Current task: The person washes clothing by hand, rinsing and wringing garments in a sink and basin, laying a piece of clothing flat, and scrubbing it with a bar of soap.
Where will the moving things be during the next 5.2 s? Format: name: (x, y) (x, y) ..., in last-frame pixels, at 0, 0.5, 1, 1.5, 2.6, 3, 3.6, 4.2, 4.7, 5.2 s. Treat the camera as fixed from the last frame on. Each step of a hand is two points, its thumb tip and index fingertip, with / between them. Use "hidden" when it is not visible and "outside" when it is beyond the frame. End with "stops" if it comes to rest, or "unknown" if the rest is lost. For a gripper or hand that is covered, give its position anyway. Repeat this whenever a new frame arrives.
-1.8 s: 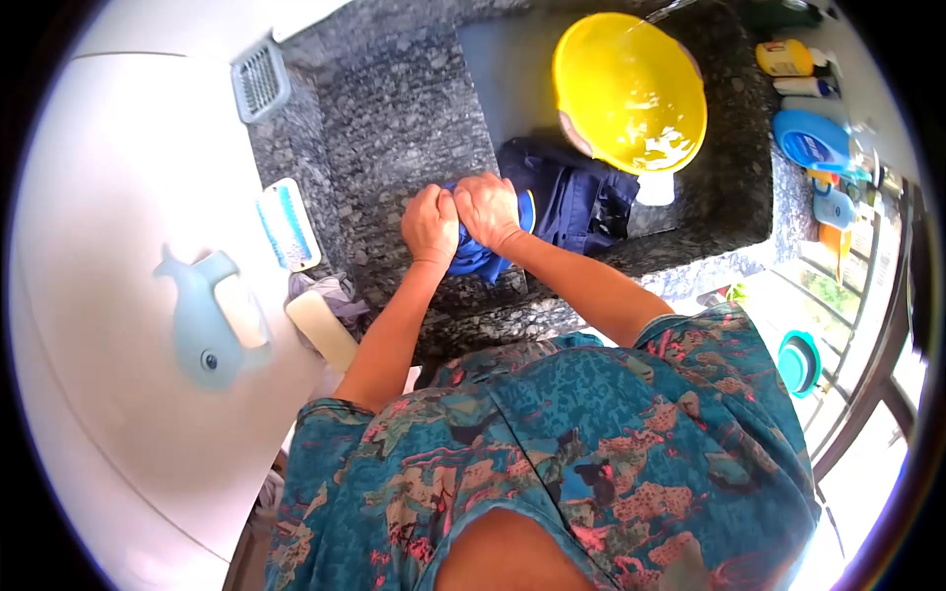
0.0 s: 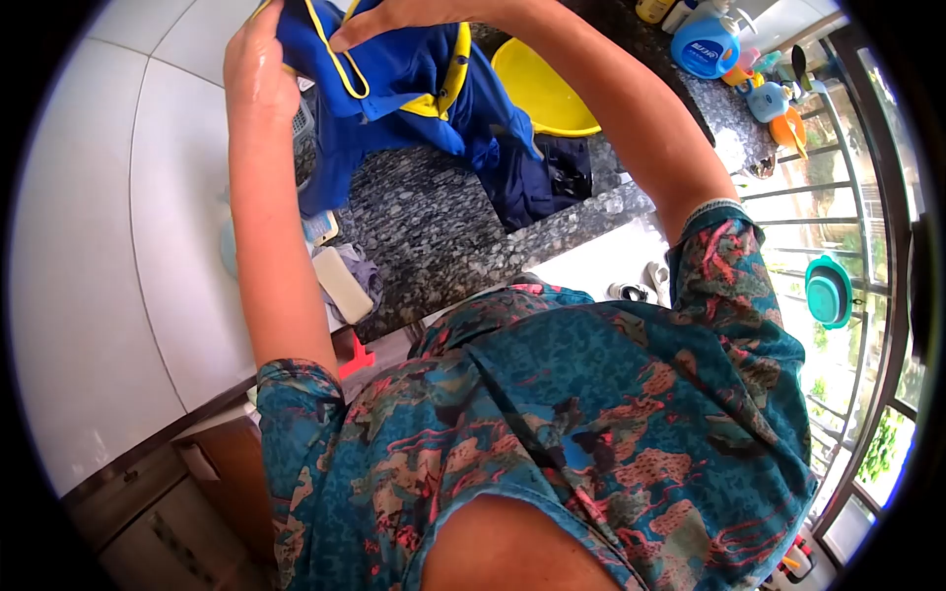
blue garment with yellow trim: (399, 81) (437, 102) (459, 115) (474, 124) (394, 96) (413, 154) (420, 162) stops

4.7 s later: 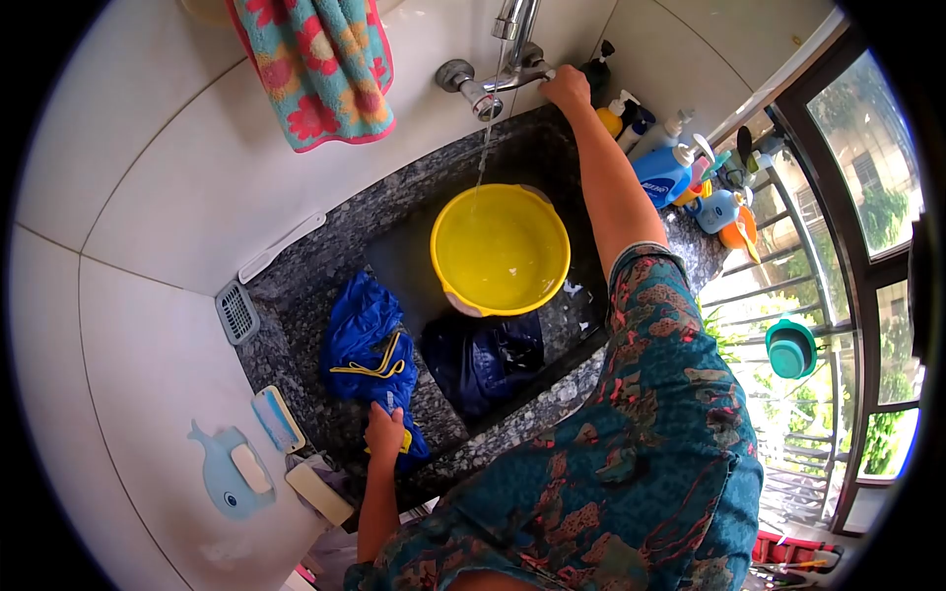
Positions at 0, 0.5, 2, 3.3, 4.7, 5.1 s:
blue garment with yellow trim: (370, 358) (373, 361) (384, 408) (381, 390) (383, 409) (384, 393)
chrome faucet handle: (548, 72) (551, 71) (541, 94) stops
left hand: (399, 409)/(372, 402) (399, 408)/(372, 401) (342, 348)/(345, 355) (349, 335)/(352, 343) (364, 382)/(367, 388) (340, 375)/(327, 373)
right hand: (539, 86)/(556, 82) (537, 84)/(557, 62) (348, 347)/(351, 340) (358, 337)/(362, 333) (373, 381)/(379, 379) (377, 345)/(389, 348)

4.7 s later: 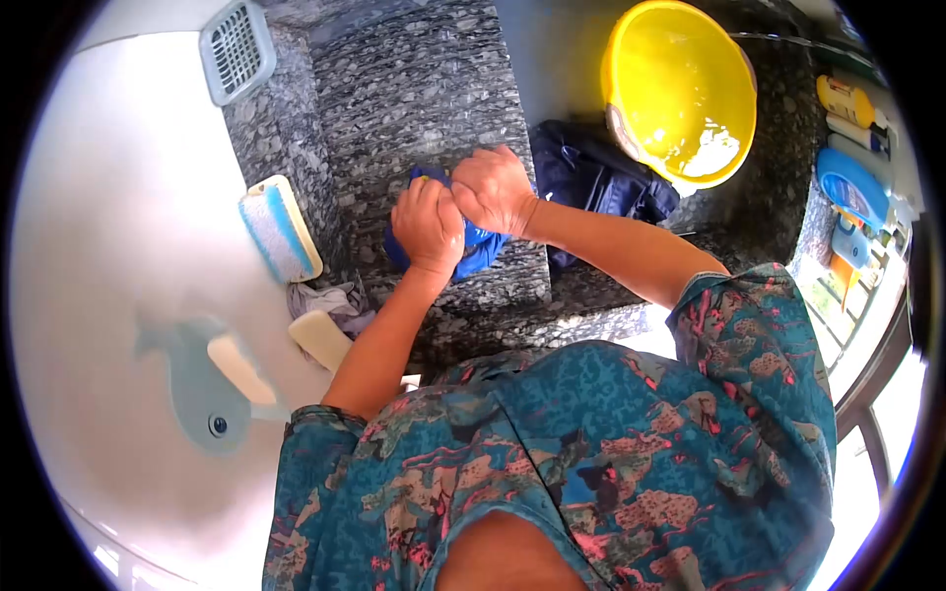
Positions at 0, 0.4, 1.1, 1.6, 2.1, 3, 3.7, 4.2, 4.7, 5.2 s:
blue garment with yellow trim: (461, 241) (474, 222) (584, 160) (600, 155) (471, 219) (475, 240) (480, 264) (483, 248) (468, 257) (481, 254)
left hand: (444, 192)/(443, 198) (410, 175)/(382, 162) (474, 205)/(463, 190) (535, 212)/(524, 175) (349, 172)/(361, 154) (432, 133)/(437, 139) (438, 155)/(438, 167) (450, 164)/(444, 172) (463, 240)/(448, 232) (441, 175)/(439, 183)
right hand: (458, 193)/(466, 191) (503, 151)/(513, 157) (700, 102)/(733, 91) (689, 78)/(678, 73) (470, 186)/(452, 150) (458, 149)/(462, 145) (452, 158)/(462, 165) (456, 160)/(466, 168) (475, 251)/(483, 210) (454, 175)/(465, 175)

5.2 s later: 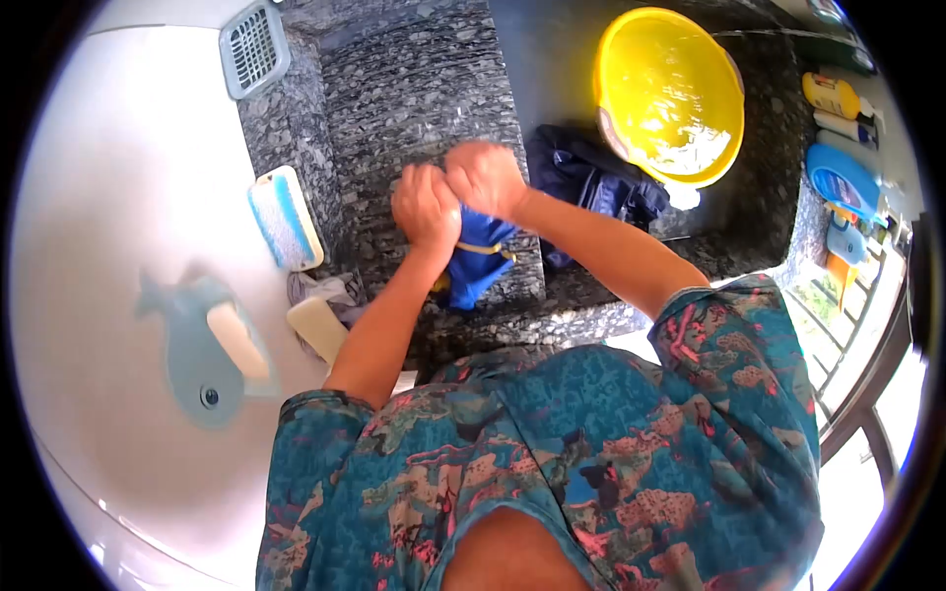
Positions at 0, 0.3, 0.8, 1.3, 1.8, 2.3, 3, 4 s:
blue garment with yellow trim: (476, 248) (453, 221) (466, 211) (485, 210) (506, 281) (775, 239) (729, 131) (703, 140)
left hand: (438, 171)/(437, 180) (431, 105)/(425, 101) (462, 219)/(452, 220) (447, 180)/(443, 195) (435, 173)/(458, 179) (572, 188)/(577, 178) (505, 235)/(505, 222) (593, 270)/(607, 256)
right hand: (451, 172)/(462, 172) (471, 175)/(457, 153) (472, 214)/(475, 189) (446, 165)/(450, 161) (512, 225)/(513, 193) (804, 182)/(805, 140) (679, 163)/(681, 101) (680, 190)/(683, 186)

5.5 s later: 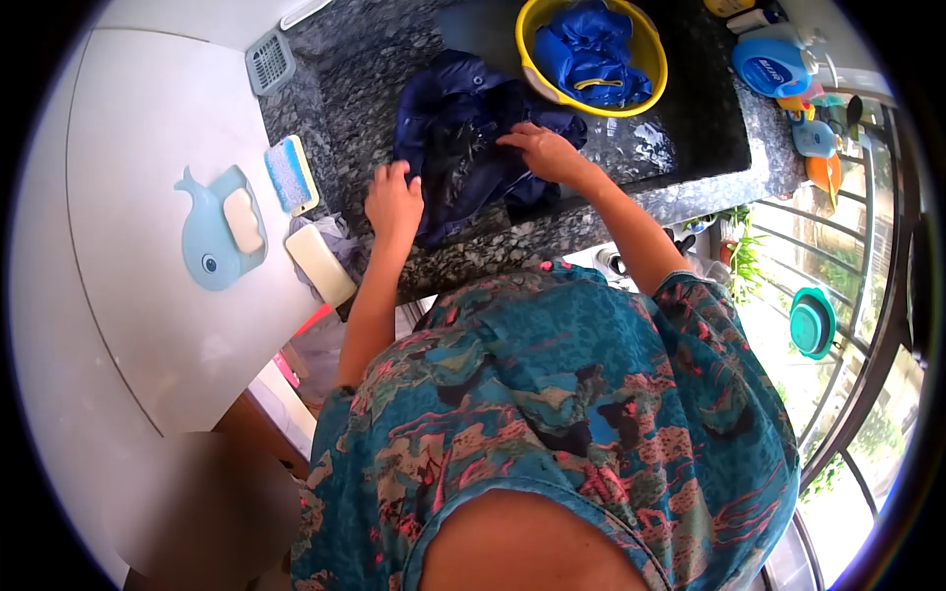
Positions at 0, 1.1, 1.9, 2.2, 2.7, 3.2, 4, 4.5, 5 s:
dark navy garment: (473, 145) (504, 98) (493, 136) (491, 132) (507, 123) (412, 53) (398, 82) outside outside
left hand: (418, 178)/(404, 166) (259, 98)/(266, 95) (424, 158)/(408, 153) (426, 160)/(414, 157) (434, 126)/(416, 127) outside (203, 43)/(199, 31) unknown
right hand: (522, 156)/(500, 141) (671, 15)/(661, 1) (577, 104)/(574, 110) (596, 105)/(589, 105) (609, 103)/(601, 113) (595, 95)/(601, 102) (620, 108)/(618, 109) (495, 155)/(503, 60) (459, 62)/(467, 42)

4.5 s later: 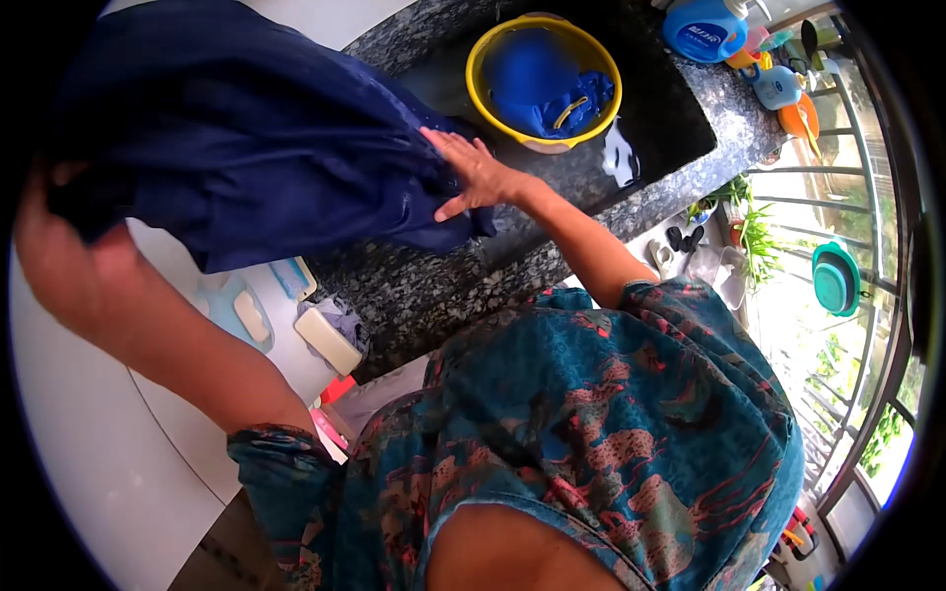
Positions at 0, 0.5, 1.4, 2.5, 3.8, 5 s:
dark navy garment: (259, 140) (216, 149) (428, 207) (422, 244) (420, 230) (387, 259)
right hand: (441, 221)/(426, 131) (397, 139)/(404, 115) (432, 114)/(437, 107) (376, 170)/(383, 170) (377, 152)/(380, 151) (335, 166)/(332, 139)

